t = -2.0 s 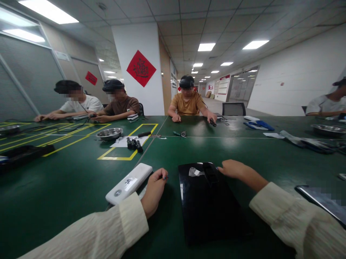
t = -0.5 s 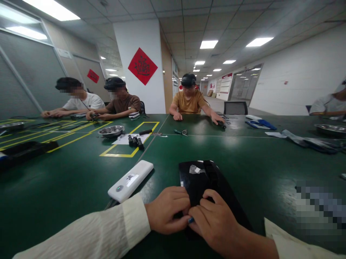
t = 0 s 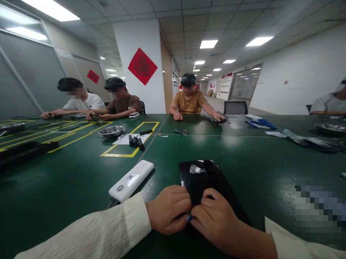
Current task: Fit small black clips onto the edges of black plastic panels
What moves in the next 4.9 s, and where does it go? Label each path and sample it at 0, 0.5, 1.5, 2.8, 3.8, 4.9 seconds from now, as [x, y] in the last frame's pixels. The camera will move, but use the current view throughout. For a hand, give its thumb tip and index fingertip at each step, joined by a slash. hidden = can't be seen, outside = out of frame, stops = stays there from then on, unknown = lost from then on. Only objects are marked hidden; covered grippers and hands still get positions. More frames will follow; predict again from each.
glossy black plastic panel: [210, 193] [210, 193] [207, 192] [210, 177] [199, 186] [195, 186]
left hand: [189, 219]/[187, 219] [190, 219]/[186, 220] [188, 213]/[193, 211] [179, 172]/[180, 173] [182, 182]/[182, 185] [184, 181]/[184, 186]
right hand: [191, 215]/[197, 223] [194, 221]/[196, 229] [203, 203]/[195, 199] [218, 170]/[214, 164] [213, 180]/[209, 168] [212, 178]/[208, 169]

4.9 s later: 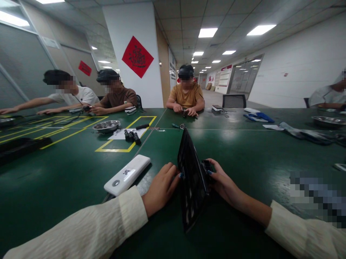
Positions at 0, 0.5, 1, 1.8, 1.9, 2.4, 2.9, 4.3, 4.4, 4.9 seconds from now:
left hand: [180, 176]/[180, 180] [180, 173]/[182, 182] [181, 175]/[184, 184] [182, 174]/[182, 185] [182, 175]/[182, 184] [180, 177]/[182, 183] [181, 180]/[181, 185] [181, 178]/[180, 187] stops

